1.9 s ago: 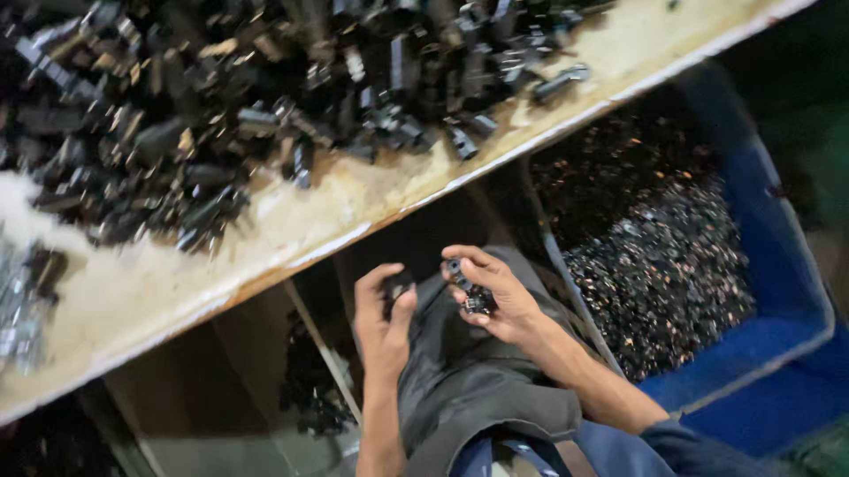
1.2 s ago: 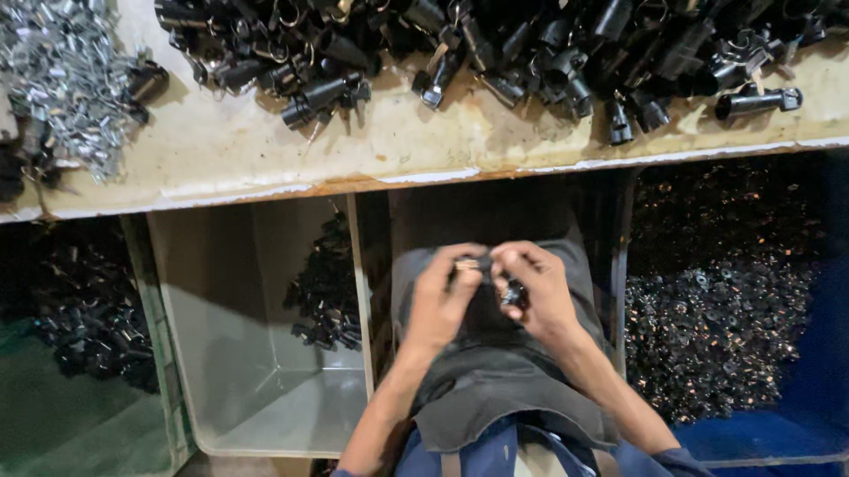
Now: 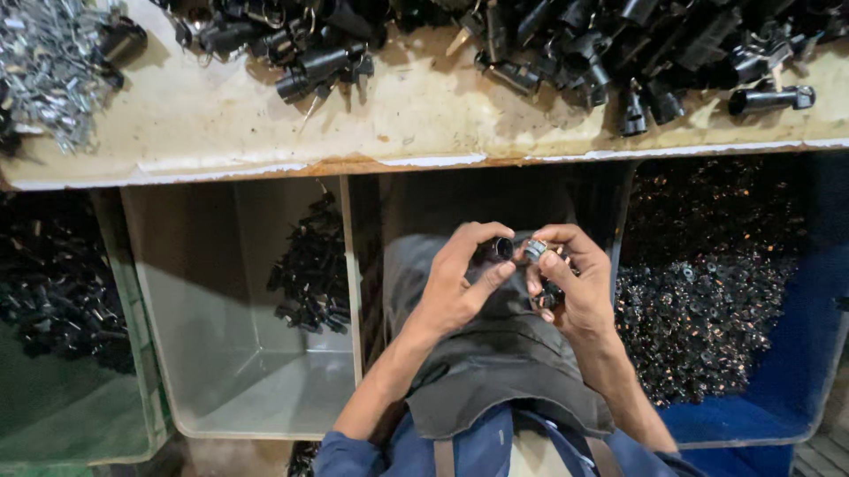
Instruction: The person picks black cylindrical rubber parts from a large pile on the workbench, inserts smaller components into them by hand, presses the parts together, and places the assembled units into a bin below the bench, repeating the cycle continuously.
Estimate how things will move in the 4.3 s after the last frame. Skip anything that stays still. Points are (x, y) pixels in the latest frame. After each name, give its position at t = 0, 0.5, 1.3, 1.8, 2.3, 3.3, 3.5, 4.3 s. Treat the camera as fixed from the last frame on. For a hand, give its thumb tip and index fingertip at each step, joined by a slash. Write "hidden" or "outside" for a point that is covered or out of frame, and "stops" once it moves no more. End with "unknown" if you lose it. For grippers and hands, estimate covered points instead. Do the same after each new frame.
handful of small switch inserts: (543, 276) (536, 273) (557, 262) (553, 270) (516, 263) (525, 264) (535, 268) (502, 263)
black cylindrical lock housing: (516, 76) (516, 76) (506, 185) (500, 249) (351, 249) hidden hidden hidden
black cylindrical lock housing: (312, 72) (312, 72) (312, 72) (312, 72) (312, 72) (483, 241) (484, 250) hidden
left hand: (514, 271)/(507, 232) (500, 271)/(502, 219) (512, 87)/(519, 64) (507, 256)/(520, 213) (338, 227)/(355, 231) (494, 259)/(496, 215) (489, 261)/(500, 210) (333, 155)/(307, 132)
right hand: (544, 253)/(541, 236) (505, 253)/(506, 246) (576, 239)/(551, 221) (520, 256)/(528, 238) (520, 229)/(498, 225) (520, 240)/(510, 221) (501, 251)/(503, 237) (492, 249)/(486, 238)

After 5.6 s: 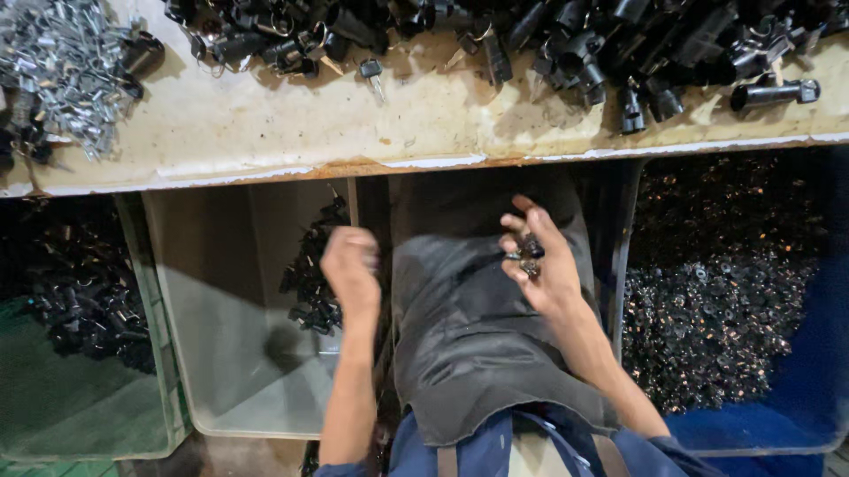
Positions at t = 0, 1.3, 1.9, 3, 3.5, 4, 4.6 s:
handful of small switch inserts: (528, 253) (503, 266) (544, 243) (550, 241) (537, 246) (536, 238) (528, 257)
black cylindrical lock housing: (496, 60) (496, 60) (490, 199) hidden hidden hidden hidden
black cylindrical lock housing: hidden hidden hidden hidden (456, 25) (470, 238) (481, 251)
left hand: (355, 223)/(371, 234) (365, 209)/(365, 200) (495, 217)/(505, 174) (325, 227)/(322, 228) (474, 18)/outside (484, 246)/(495, 204) (492, 256)/(492, 210)
right hand: (527, 218)/(513, 206) (497, 239)/(485, 232) (552, 247)/(555, 212) (563, 223)/(549, 213) (549, 240)/(541, 223) (517, 241)/(522, 217) (496, 246)/(495, 246)

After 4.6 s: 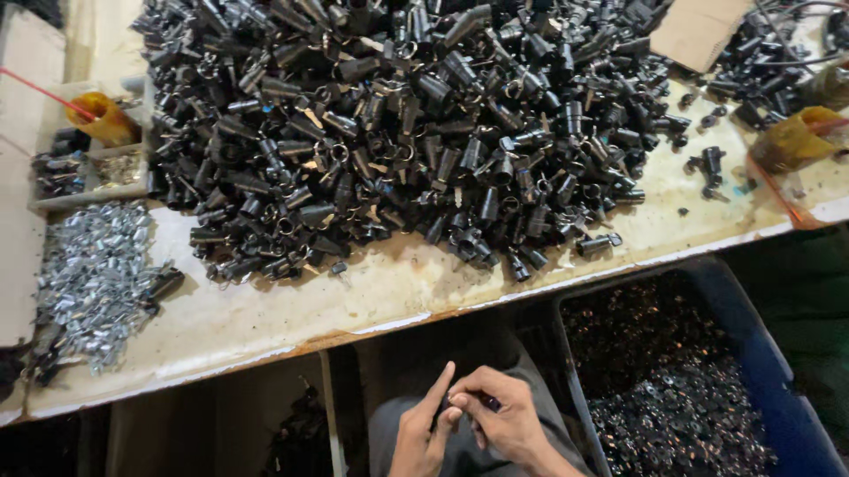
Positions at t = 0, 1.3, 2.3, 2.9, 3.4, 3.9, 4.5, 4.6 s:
handful of small switch inserts: (486, 400) (512, 395) (479, 380) (481, 400) (477, 396) (473, 392) (483, 399) (493, 402)
black cylindrical lock housing: hidden hidden (420, 411) (446, 407) hidden hidden hidden hidden
left hand: (457, 408)/(448, 365) (384, 226)/(396, 214) (441, 416)/(435, 370) (458, 418)/(447, 362) (327, 403)/(329, 413) (300, 203)/(242, 183) (353, 275)/(319, 255) (351, 292)/(329, 278)
right hand: (457, 396)/(456, 397) (500, 373)/(486, 358) (488, 366)/(476, 362) (457, 395)/(457, 395) (471, 368)/(460, 352) (467, 364)/(454, 366) (481, 365)/(464, 358) (483, 358)/(468, 358)

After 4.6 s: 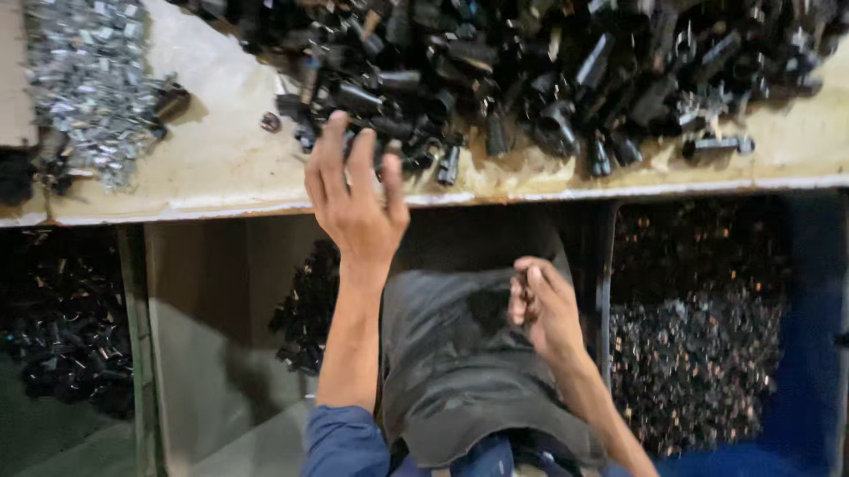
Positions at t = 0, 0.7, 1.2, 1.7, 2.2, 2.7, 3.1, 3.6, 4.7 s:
black cylindrical lock housing: (448, 164) (490, 281) (483, 286) (483, 298) hidden hidden hidden hidden hidden
black cylindrical lock housing: hidden hidden hidden hidden hidden hidden (314, 127) (283, 114) (453, 287)
left hand: (393, 149)/(367, 127) (506, 296)/(500, 265) (484, 300)/(498, 249) (495, 301)/(493, 256) (335, 239)/(328, 227) (345, 158)/(324, 139) (331, 126)/(296, 101) (304, 112)/(263, 92) (471, 296)/(469, 267)
right hand: (528, 251)/(510, 247) (519, 300)/(519, 283) (485, 296)/(500, 278) (495, 293)/(493, 290) (621, 256)/(647, 245) (620, 259)/(629, 254) (644, 243)/(648, 232) (641, 241)/(627, 228) (527, 272)/(504, 259)

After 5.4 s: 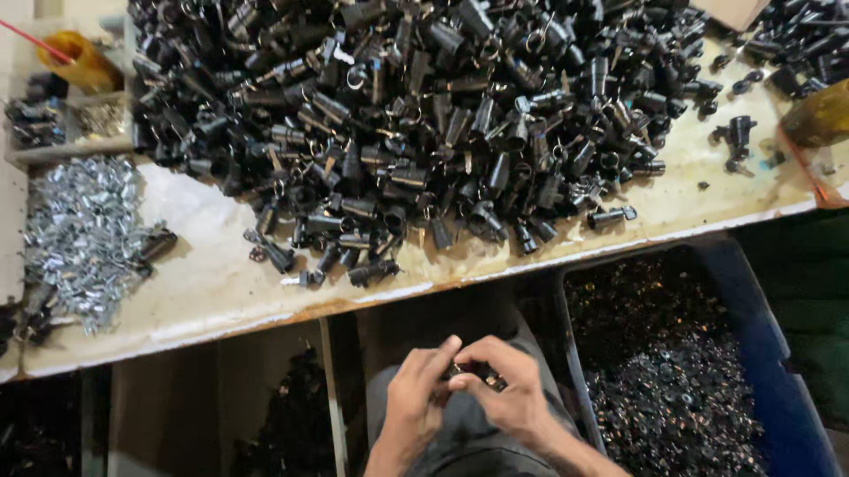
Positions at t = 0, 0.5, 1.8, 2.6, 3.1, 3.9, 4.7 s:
handful of small switch inserts: (486, 378) (486, 386) (489, 358) (497, 351) (496, 376) (476, 391) (467, 383)
black cylindrical lock housing: hidden hidden hidden hidden (426, 385) (422, 385) (361, 415)
left hand: (450, 383)/(451, 341) (456, 380)/(448, 343) (384, 278)/(374, 270) (449, 427)/(447, 399) (453, 395)/(437, 359) (441, 399)/(425, 352) (353, 390)/(363, 396)
right hand: (459, 382)/(468, 361) (463, 372)/(467, 371) (488, 343)/(478, 319) (494, 335)/(491, 322) (501, 363)/(492, 346) (466, 382)/(467, 373) (464, 352)/(446, 345)

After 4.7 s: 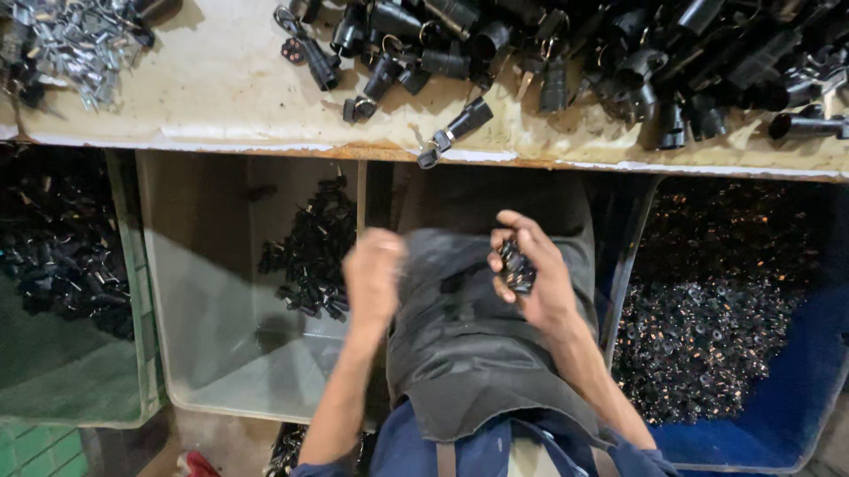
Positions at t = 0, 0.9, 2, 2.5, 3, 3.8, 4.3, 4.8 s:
handful of small switch inserts: (515, 266) (560, 273) (513, 265) (530, 272) (560, 260) (527, 260) (531, 256) (551, 251)
black cylindrical lock housing: (468, 119) (502, 247) hidden hidden hidden hidden hidden hidden
black cylindrical lock housing: (381, 77) (381, 77) (381, 77) (406, 136) (429, 192) hidden hidden hidden
black cylindrical lock housing: (320, 65) (320, 65) (320, 65) (320, 65) (320, 65) (320, 65) (320, 65) (422, 197)
left hand: (390, 239)/(398, 247) (509, 260)/(512, 223) (367, 229)/(381, 233) (391, 83)/(372, 48) (438, 174)/(436, 153) (436, 227)/(438, 237) (342, 87)/(293, 46) (390, 185)/(420, 155)
right hand: (524, 234)/(503, 219) (542, 255)/(549, 226) (508, 235)/(497, 226) (533, 240)/(514, 233) (583, 228)/(561, 225) (526, 221)/(513, 208) (539, 237)/(517, 218) (544, 247)/(543, 223)

